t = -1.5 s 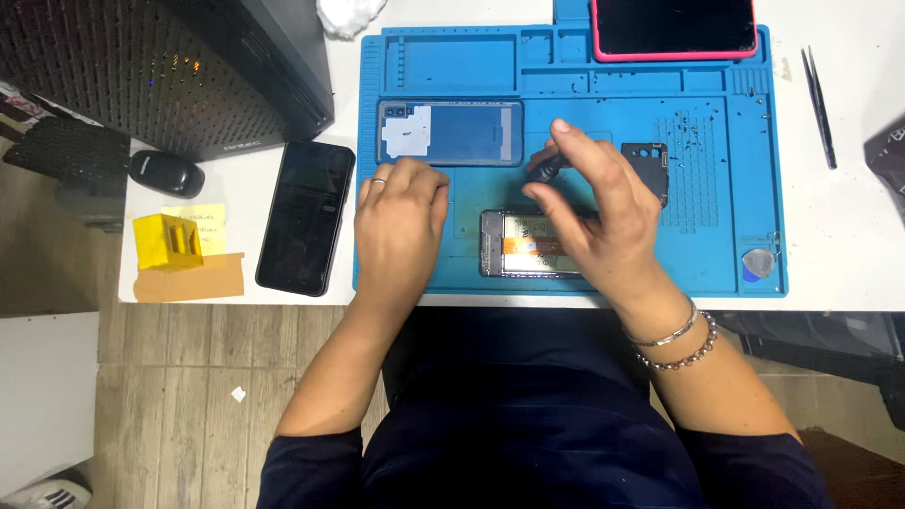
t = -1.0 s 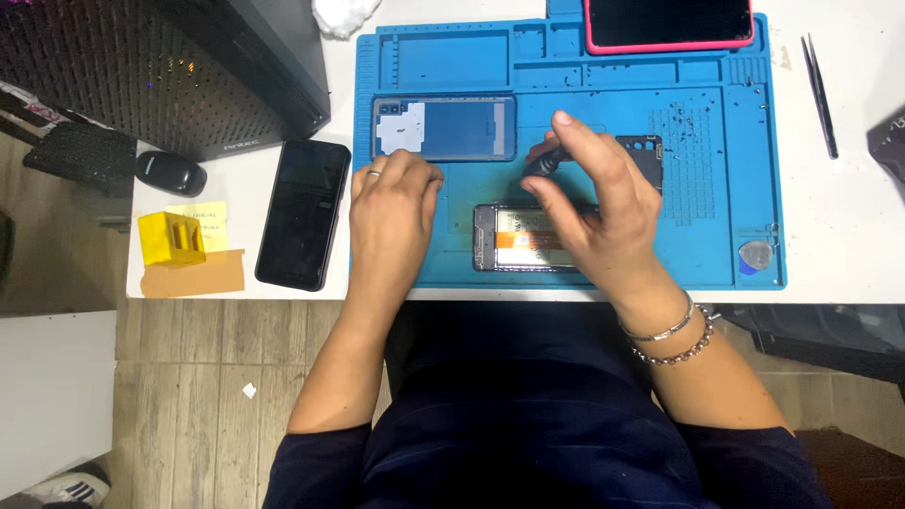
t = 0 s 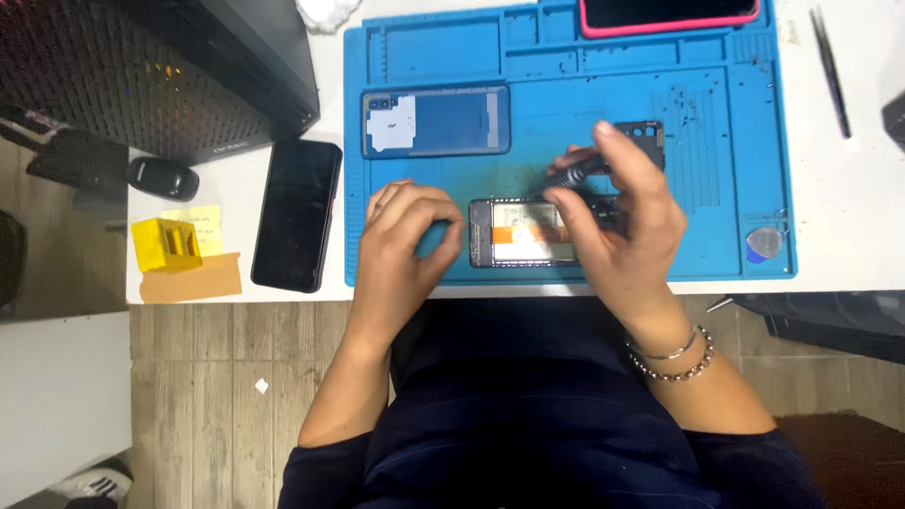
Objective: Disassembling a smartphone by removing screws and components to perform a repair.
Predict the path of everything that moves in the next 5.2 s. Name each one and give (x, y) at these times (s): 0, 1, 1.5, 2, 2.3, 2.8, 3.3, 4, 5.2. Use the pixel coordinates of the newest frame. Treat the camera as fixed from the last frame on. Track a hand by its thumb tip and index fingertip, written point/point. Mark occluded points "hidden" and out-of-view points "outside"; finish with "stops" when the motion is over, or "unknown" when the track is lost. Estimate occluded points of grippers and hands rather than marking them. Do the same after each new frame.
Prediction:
black precision screwdriver: (573, 173) (561, 188) (561, 188) (559, 189) (559, 190) (561, 189) stops
left hand: (457, 222)/(461, 222) (465, 220)/(467, 217) (468, 224)/(474, 220) (474, 223)/(477, 219) (469, 220)/(469, 222) (470, 223)/(475, 210) (468, 221)/(478, 215) (486, 213)/(480, 219) (450, 218)/(450, 211)
right hand: (547, 186)/(594, 123) (544, 197)/(591, 144) (542, 197)/(588, 145) (541, 202)/(585, 147) (541, 202)/(586, 147) (543, 203)/(588, 147) (547, 206)/(594, 150) stops

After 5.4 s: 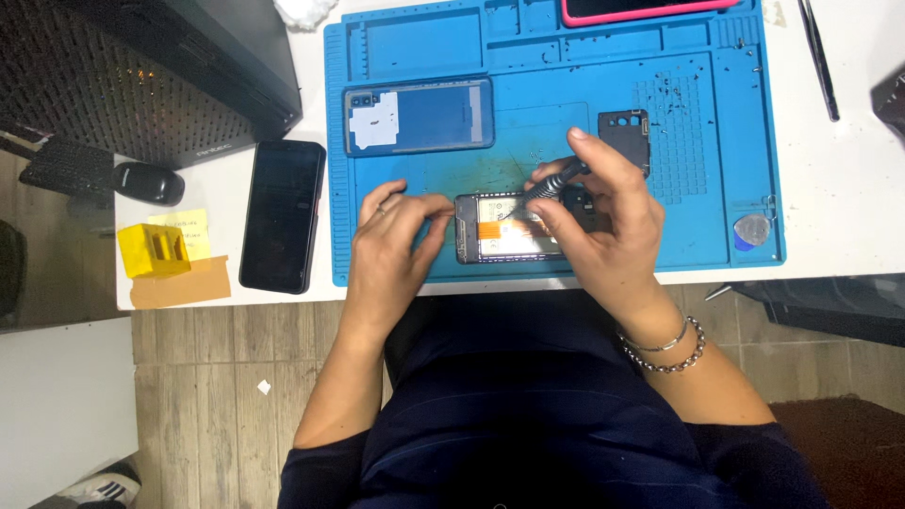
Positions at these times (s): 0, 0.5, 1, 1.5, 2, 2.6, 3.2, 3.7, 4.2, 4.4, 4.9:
black precision screwdriver: (547, 185) (545, 184) (548, 184) (547, 185) (542, 185) (539, 186) (539, 189) (489, 178) (473, 180) (473, 181) (464, 189)
left hand: (446, 214)/(448, 213) (451, 218)/(461, 215) (449, 219)/(466, 215) (447, 220)/(463, 220) (449, 233)/(462, 230) (441, 250)/(460, 238) (449, 237)/(449, 221) (444, 239)/(450, 224) stops
right hand: (532, 199)/(575, 143) (530, 198)/(572, 143) (530, 199)/(575, 142) (529, 198)/(573, 142) (525, 198)/(566, 143) (521, 201)/(561, 142) (523, 204)/(563, 146) (476, 195)/(505, 131) (463, 199)/(484, 135) (463, 200)/(483, 136) (461, 204)/(472, 150)

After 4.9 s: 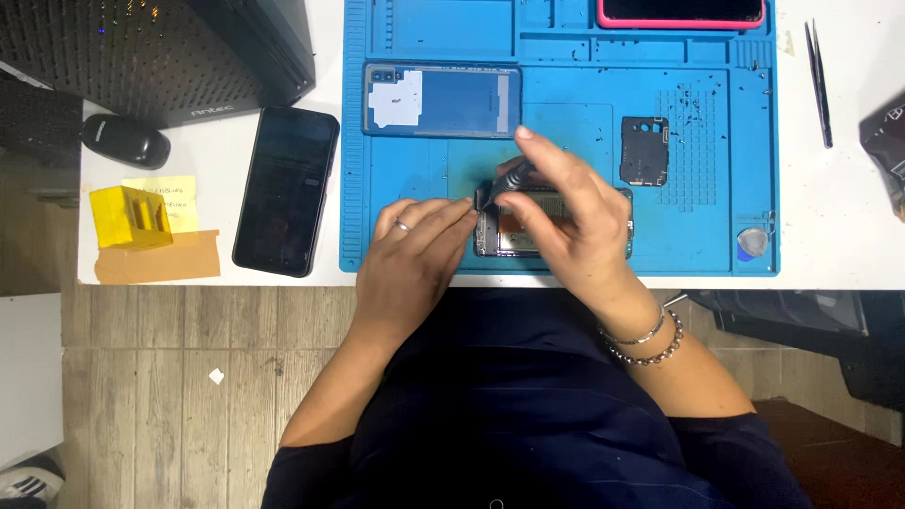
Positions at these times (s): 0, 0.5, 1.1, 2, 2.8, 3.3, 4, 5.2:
black precision screwdriver: (509, 178) (502, 175) (501, 174) (503, 170) (502, 169) (496, 179) (493, 188) (592, 185)
left hand: (466, 229)/(476, 218) (486, 261)/(481, 239) (482, 260)/(486, 239) (484, 260)/(485, 241) (488, 253)/(484, 240) (486, 257)/(484, 240) (487, 259)/(484, 243) (442, 155)/(447, 156)
right hand: (501, 194)/(525, 139) (505, 186)/(511, 131) (493, 191)/(497, 128) (503, 185)/(503, 121) (493, 187)/(498, 123) (488, 193)/(484, 134) (479, 202)/(471, 152) (560, 196)/(617, 145)

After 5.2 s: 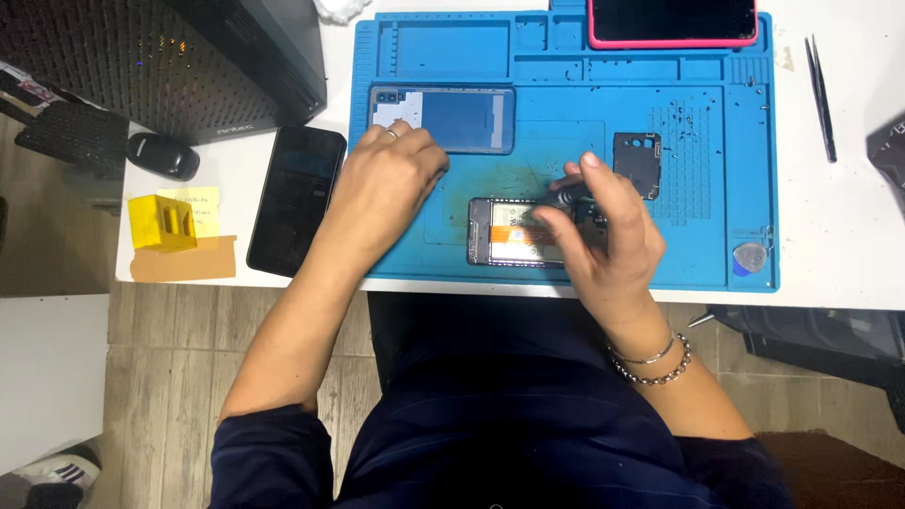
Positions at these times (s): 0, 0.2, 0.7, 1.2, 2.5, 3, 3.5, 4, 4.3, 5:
black precision screwdriver: (564, 195) (566, 196) (567, 197) (568, 198) (567, 198) (560, 198) (519, 191) (517, 190) (516, 190) (504, 194)
left hand: (434, 168)/(438, 169) (438, 169)/(437, 171) (475, 224)/(483, 222) (479, 225)/(488, 223) (475, 237)/(488, 230) (478, 247)/(488, 236) (484, 269)/(487, 242) stops
right hand: (537, 207)/(582, 158) (540, 205)/(585, 158) (538, 208)/(591, 157) (540, 210)/(593, 159) (538, 211)/(591, 160) (534, 211)/(580, 159) (501, 208)/(536, 148) (503, 205)/(538, 145) (502, 207)/(535, 146) (500, 210)/(512, 156)

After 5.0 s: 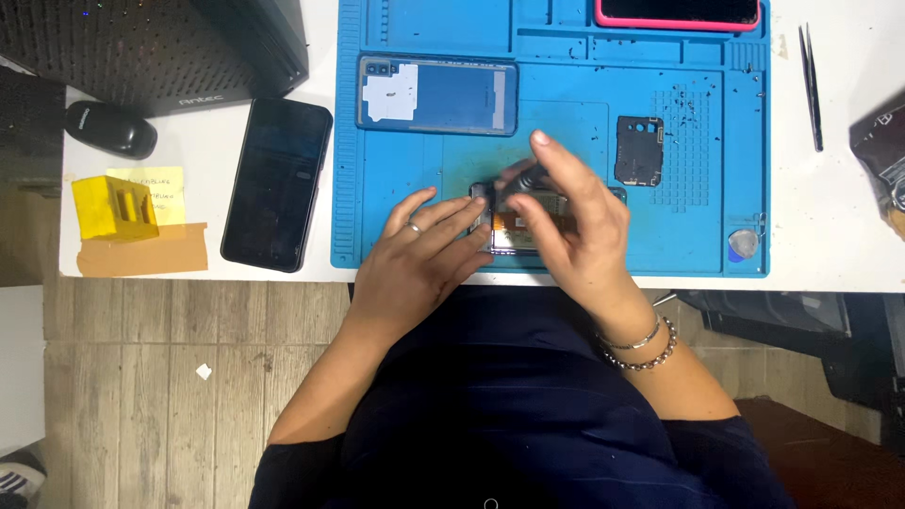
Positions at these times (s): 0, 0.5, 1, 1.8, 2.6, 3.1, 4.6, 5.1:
black precision screwdriver: (522, 180) (530, 174) (519, 187) (514, 192) (520, 186) (519, 186) (546, 186) (552, 187)
left hand: (489, 257)/(493, 231) (489, 258)/(494, 229) (490, 258)/(493, 230) (490, 258)/(493, 229) (489, 257)/(494, 230) (489, 258)/(495, 229) (440, 174)/(443, 173) (424, 182)/(431, 178)
right hand: (514, 196)/(536, 138) (520, 192)/(535, 133) (513, 199)/(517, 149) (515, 204)/(519, 153) (515, 200)/(526, 143) (512, 200)/(522, 144) (533, 198)/(575, 138) (537, 201)/(581, 138)

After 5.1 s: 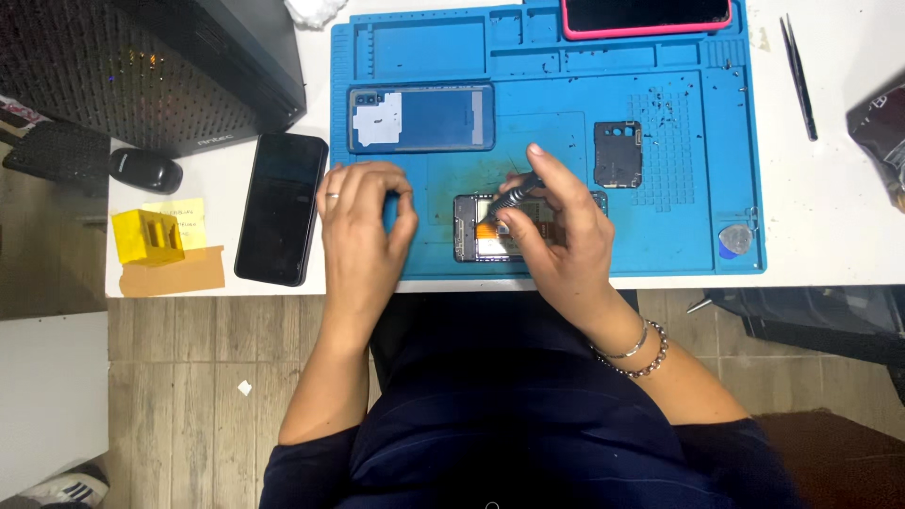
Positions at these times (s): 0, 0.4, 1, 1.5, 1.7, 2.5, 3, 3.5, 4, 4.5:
black precision screwdriver: (512, 195) (511, 197) (511, 197) (510, 199) (510, 200) (508, 199) (507, 199) (503, 199) (485, 201) (483, 204)
left hand: (404, 199)/(409, 195) (433, 228)/(438, 224) (454, 236)/(456, 232) (454, 236)/(458, 232) (455, 237)/(459, 231) (446, 242)/(458, 235) (448, 244)/(459, 239) (447, 240)/(456, 233) stops
right hand: (502, 209)/(530, 148) (500, 211)/(531, 152) (499, 212)/(533, 153) (497, 214)/(531, 156) (497, 215)/(532, 156) (495, 215)/(529, 156) (493, 215)/(526, 156) (490, 216)/(519, 156) (476, 218)/(500, 156) (473, 220)/(492, 159)

